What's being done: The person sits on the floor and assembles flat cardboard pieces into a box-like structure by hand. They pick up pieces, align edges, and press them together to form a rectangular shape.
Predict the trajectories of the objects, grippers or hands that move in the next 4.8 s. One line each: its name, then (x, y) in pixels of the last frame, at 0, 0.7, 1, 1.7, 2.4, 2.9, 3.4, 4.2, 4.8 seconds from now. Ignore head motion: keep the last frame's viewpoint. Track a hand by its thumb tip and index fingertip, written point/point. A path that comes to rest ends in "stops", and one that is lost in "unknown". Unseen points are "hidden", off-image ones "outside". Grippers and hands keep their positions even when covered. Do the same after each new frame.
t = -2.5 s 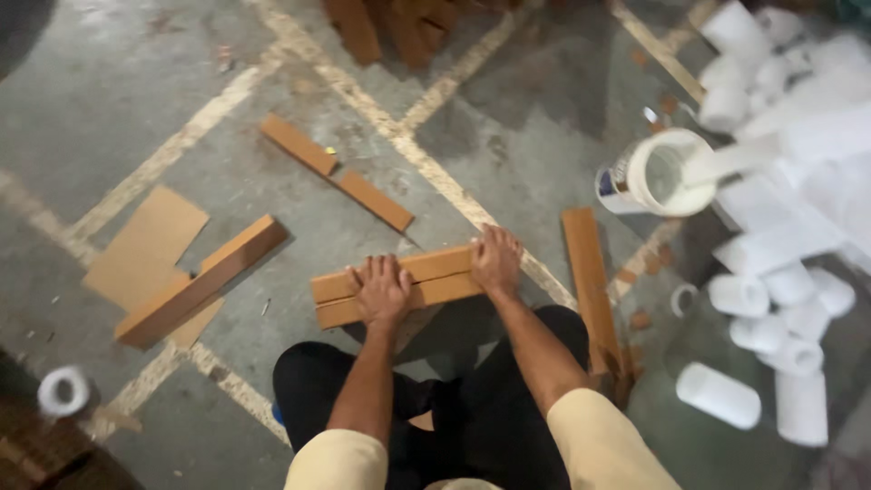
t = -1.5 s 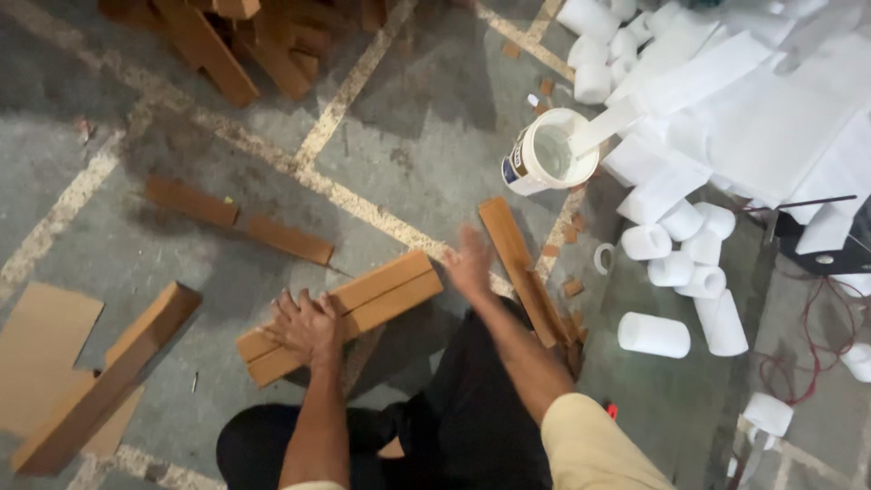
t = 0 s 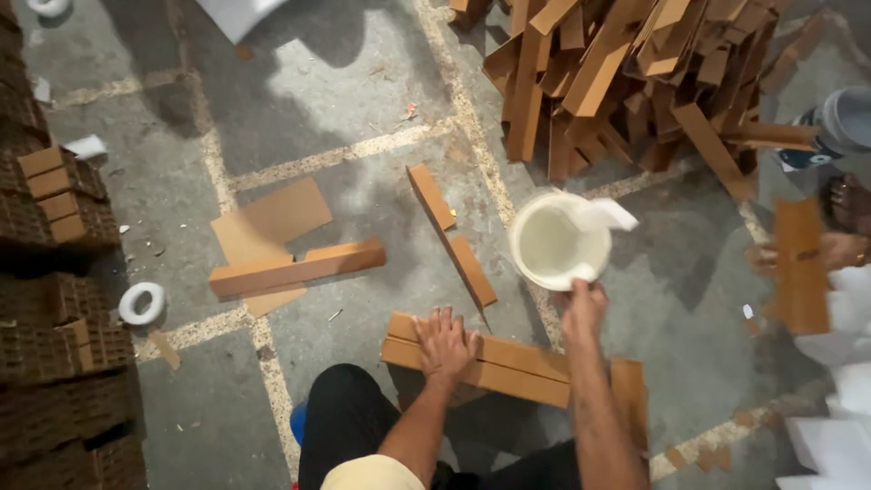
white plastic glue bucket with foam applicator: (559, 242) (451, 117) (439, 82) (421, 32) (438, 57) stops
rectangular bundle of folded cardboard pieces: (476, 361) (459, 354) (455, 343) (447, 334) (463, 349) (462, 352) (449, 346) (463, 340) (469, 341)
left hand: (476, 335)/(458, 316) (475, 333)/(456, 315) (477, 335)/(456, 316) (470, 331)/(448, 311) (469, 329)/(453, 314) (474, 328)/(459, 314) (455, 332)/(455, 312) (500, 344)/(490, 312) (497, 320)/(490, 311)
right hand: (575, 278)/(578, 268) (474, 149)/(475, 149) (463, 114)/(463, 115) (449, 51)/(448, 55) (604, 301)/(605, 303) (450, 381)/(455, 378) (495, 451)/(494, 433) (523, 421)/(543, 393) (483, 373)/(507, 314)

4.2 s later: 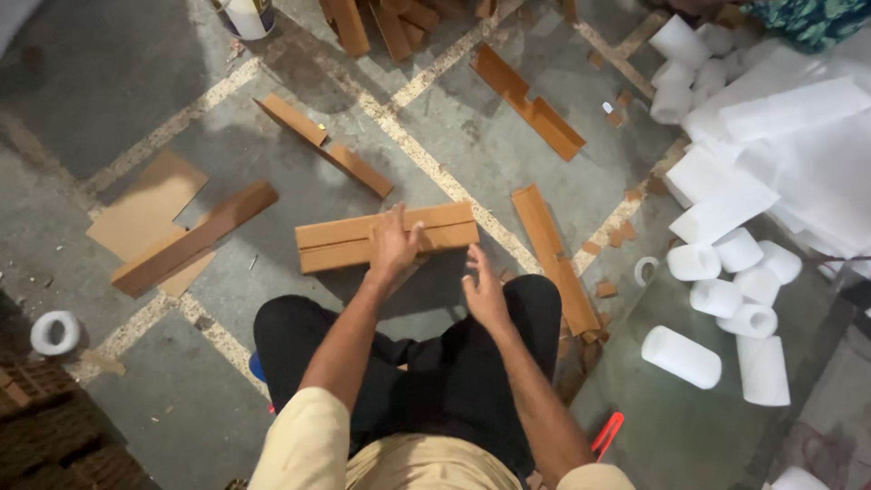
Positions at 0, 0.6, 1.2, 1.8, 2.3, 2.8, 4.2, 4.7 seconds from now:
left hand: (419, 223)/(400, 202) (410, 206)/(403, 203) (422, 229)/(397, 201) (344, 271)/(337, 217) (374, 269)/(365, 217) (384, 267)/(370, 217) (379, 269)/(366, 211) (392, 265)/(379, 215)
right hand: (467, 276)/(473, 245) (419, 256)/(417, 197) (421, 260)/(402, 217) (422, 257)/(406, 200) (430, 257)/(419, 206) (427, 261)/(427, 207) (414, 265)/(407, 210) (409, 267)/(401, 213)

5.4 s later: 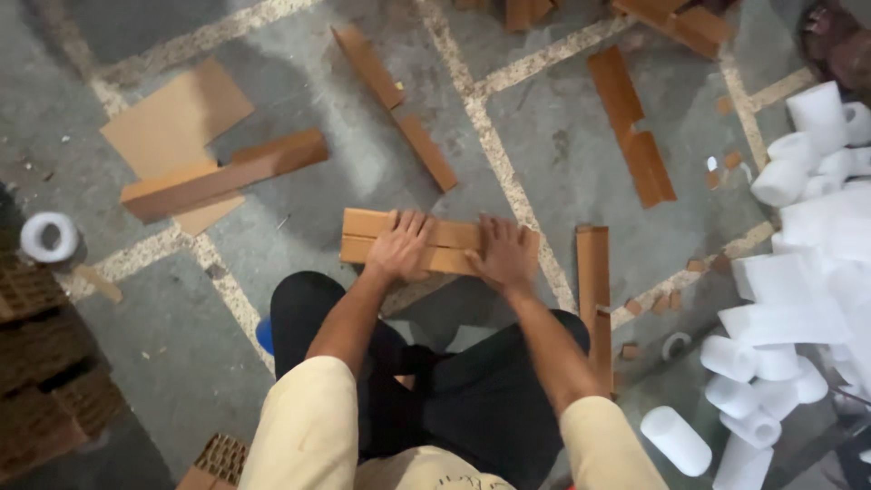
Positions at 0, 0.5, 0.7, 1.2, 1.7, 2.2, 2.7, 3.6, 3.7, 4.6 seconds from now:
rectangular bundle of folded cardboard pieces: (438, 245) (438, 242) (440, 244) (435, 249) (435, 239) (437, 242) (436, 240) (438, 245) (440, 237) (421, 230)
left hand: (426, 276)/(429, 218) (437, 225)/(425, 214) (428, 218)/(419, 206) (391, 246)/(376, 212) (374, 262)/(381, 208) (377, 269)/(385, 208) (371, 265)/(377, 202) (427, 236)/(410, 213) (411, 214)/(397, 208) (385, 258)/(416, 199)
right hand: (463, 253)/(484, 214) (444, 222)/(452, 198) (439, 220)/(452, 200) (443, 227)/(452, 209) (451, 275)/(465, 216) (451, 279)/(468, 219) (484, 274)/(499, 217) (443, 221)/(449, 203) (459, 220)/(466, 201) (549, 284)/(561, 267)

